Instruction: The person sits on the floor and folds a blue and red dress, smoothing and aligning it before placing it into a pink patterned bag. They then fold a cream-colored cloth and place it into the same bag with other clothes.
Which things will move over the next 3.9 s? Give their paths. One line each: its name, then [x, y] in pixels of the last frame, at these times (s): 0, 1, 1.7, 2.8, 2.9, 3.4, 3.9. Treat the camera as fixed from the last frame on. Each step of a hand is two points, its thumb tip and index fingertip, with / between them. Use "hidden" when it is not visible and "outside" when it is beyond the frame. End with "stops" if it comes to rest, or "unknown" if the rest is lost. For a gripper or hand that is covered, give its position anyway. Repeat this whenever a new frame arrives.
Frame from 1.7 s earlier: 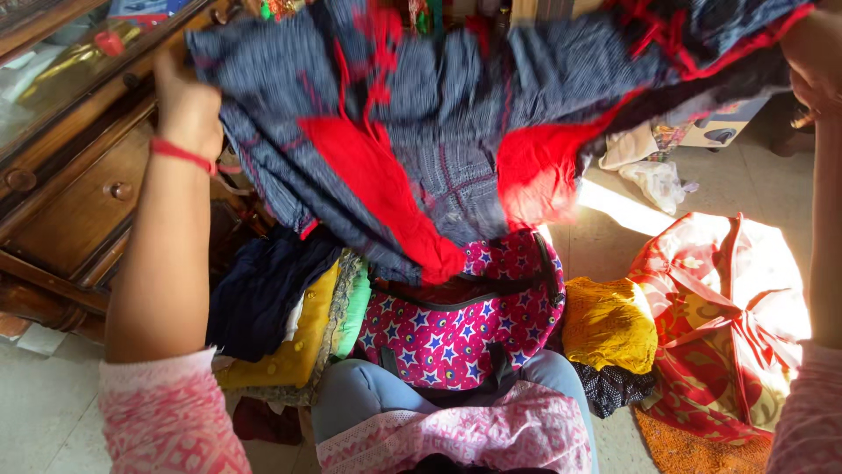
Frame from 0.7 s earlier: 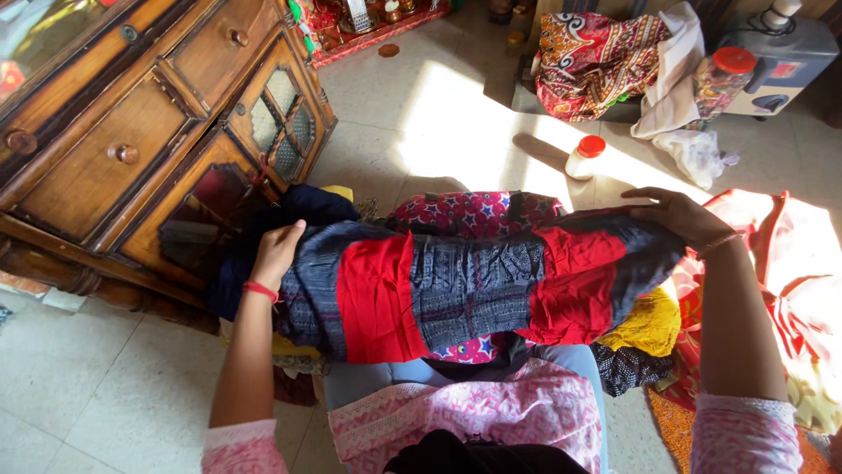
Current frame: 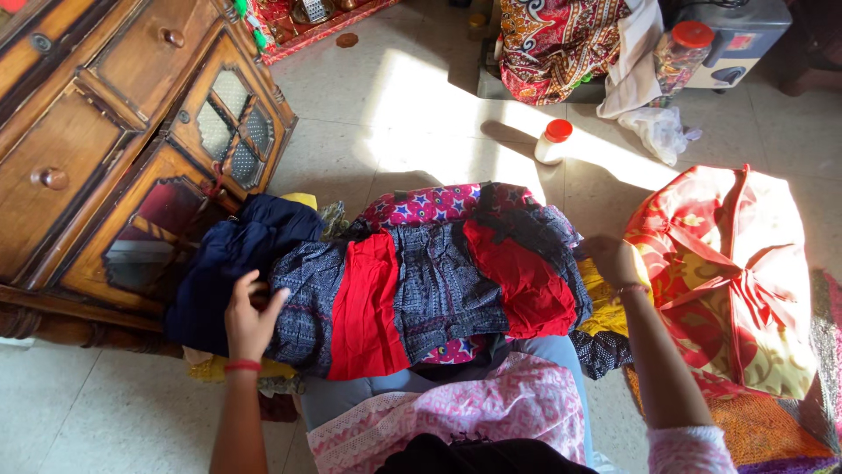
blue and red dress: [437, 287] [455, 306] [457, 316] [448, 251] [464, 203] [482, 95] [473, 267]
left hand: [285, 292]/[257, 271] [252, 349]/[256, 370] [259, 370]/[259, 394] [236, 201]/[240, 211] [193, 129]/[201, 126] [89, 1]/[110, 17] [259, 308]/[263, 324]
right hand: [581, 245]/[579, 240] [640, 291]/[630, 295] [608, 337]/[609, 336] [634, 184]/[634, 177] [654, 109]/[659, 112] outside [745, 272]/[725, 263]

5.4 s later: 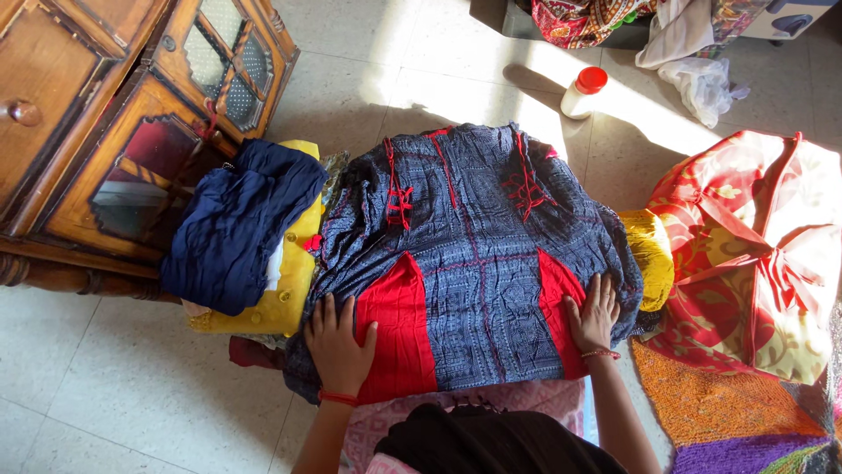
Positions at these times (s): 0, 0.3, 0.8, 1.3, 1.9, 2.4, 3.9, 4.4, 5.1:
blue and red dress: [474, 263] [477, 259] [474, 259] [471, 264] [468, 256] [466, 259] [452, 263] [452, 276] [444, 276]
left hand: [373, 321]/[347, 296] [361, 320]/[336, 299] [292, 350]/[300, 363] [274, 347]/[274, 351] [315, 305]/[304, 311] [293, 310]/[286, 321] [190, 343]/[196, 350] [249, 368]/[238, 366] [390, 306]/[365, 269]
right hand: [565, 295]/[601, 272] [575, 290]/[612, 270] [451, 344]/[458, 308] [419, 389]/[415, 336] [418, 396]/[412, 348] [417, 397]/[408, 349] [671, 318]/[659, 323] [633, 357]/[647, 350] [517, 303]/[535, 273]

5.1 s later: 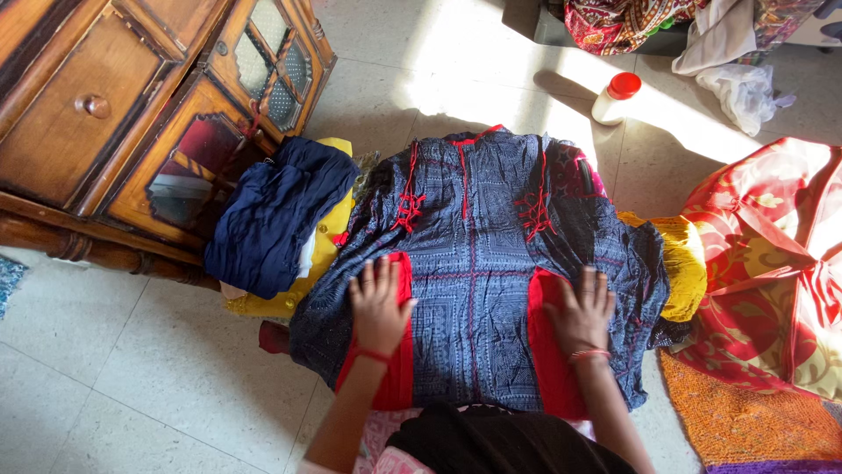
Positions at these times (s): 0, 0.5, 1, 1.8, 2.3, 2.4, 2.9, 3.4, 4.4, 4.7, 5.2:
blue and red dress: [471, 273] [480, 271] [474, 274] [486, 283] [483, 287] [483, 287] [477, 282] [483, 278] [486, 278] [485, 277] [477, 277]
left hand: [416, 299]/[394, 262] [400, 301]/[390, 283] [365, 262]/[341, 258] [293, 295]/[290, 313] [358, 286]/[346, 269] [437, 294]/[435, 269] [410, 320]/[389, 283] [383, 277]/[364, 259] [343, 257]/[334, 254] [347, 301]/[336, 290] [319, 304]/[318, 311]
right hand: [544, 305]/[563, 276] [572, 313]/[579, 296] [571, 292]/[584, 289] [689, 323]/[680, 322] [598, 299]/[607, 285] [535, 296]/[541, 280] [540, 325]/[554, 287] [578, 297]/[587, 290] [627, 279]/[627, 271] [621, 310]/[617, 305] [618, 311]/[614, 313]

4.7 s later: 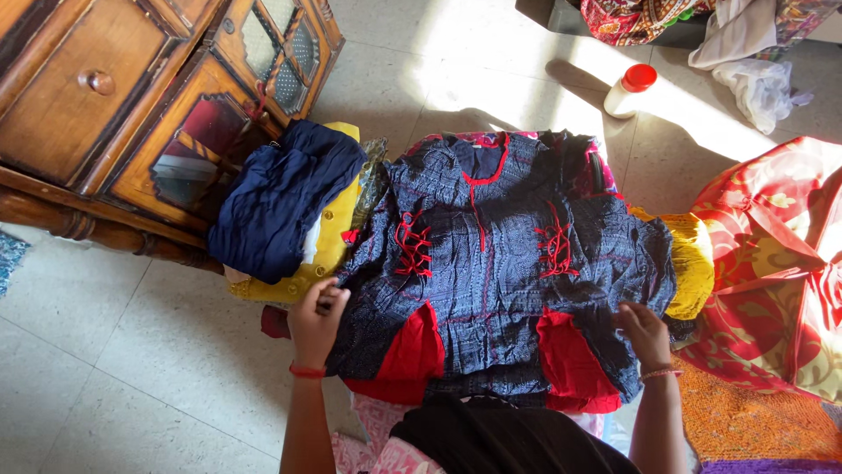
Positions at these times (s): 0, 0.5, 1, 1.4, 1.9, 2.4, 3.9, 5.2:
left hand: [347, 292]/[336, 280] [318, 293]/[318, 301] [330, 300]/[320, 297] [400, 241]/[379, 229] [351, 233]/[354, 236] [382, 245]/[370, 236] [372, 219]/[366, 230] [370, 214]/[374, 222]
right hand: [621, 306]/[617, 300] [618, 307]/[614, 308] [622, 327]/[623, 321] [563, 263]/[575, 262] [617, 267]/[617, 270] [602, 283]/[612, 279] [601, 268]/[598, 275] [603, 270]/[599, 282]

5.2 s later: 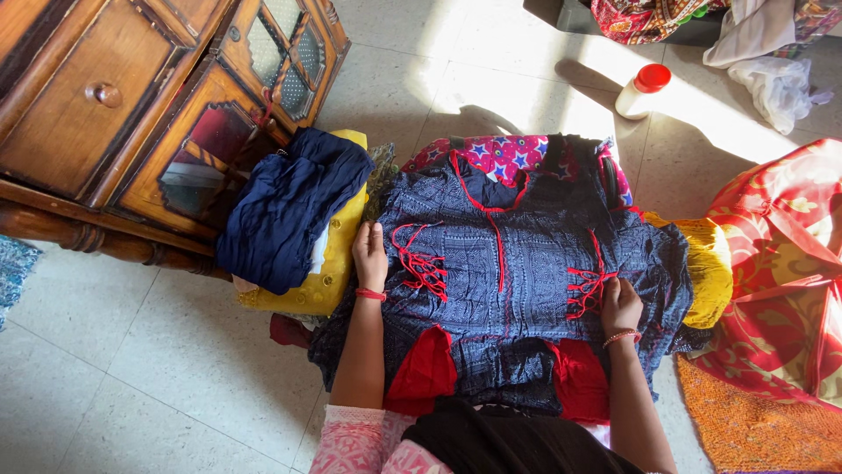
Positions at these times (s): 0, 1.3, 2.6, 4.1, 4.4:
left hand: [377, 223]/[381, 231] [381, 220]/[385, 208] [398, 230]/[405, 232] [399, 227]/[408, 220] [406, 233]/[415, 228]
right hand: [616, 277]/[612, 290] [615, 276]/[611, 290] [615, 276]/[613, 291] [615, 275]/[612, 290] [630, 275]/[631, 280]

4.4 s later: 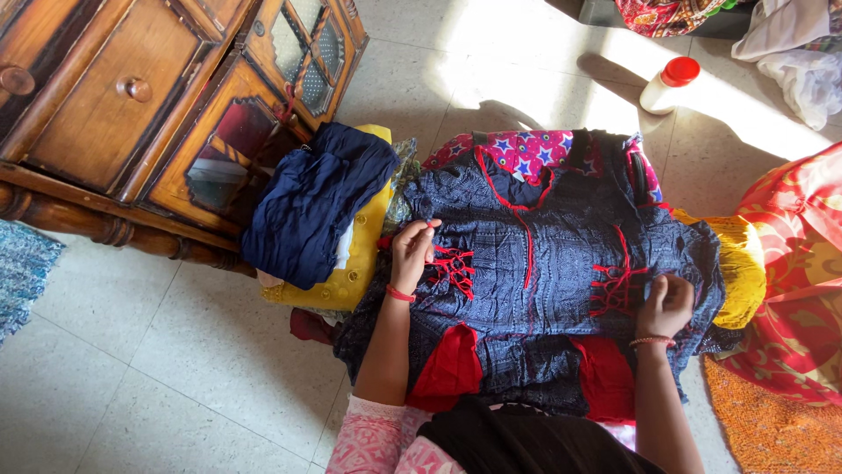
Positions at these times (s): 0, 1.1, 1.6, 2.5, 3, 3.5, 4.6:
left hand: [430, 230]/[438, 226] [451, 260]/[459, 269] [424, 247]/[433, 252] [433, 259]/[435, 267] [453, 269]/[455, 280] [462, 279]/[464, 276] [459, 273]/[451, 274]
right hand: [660, 275]/[661, 280] [490, 280]/[486, 268] [469, 288]/[466, 277] [477, 272]/[473, 272] stops

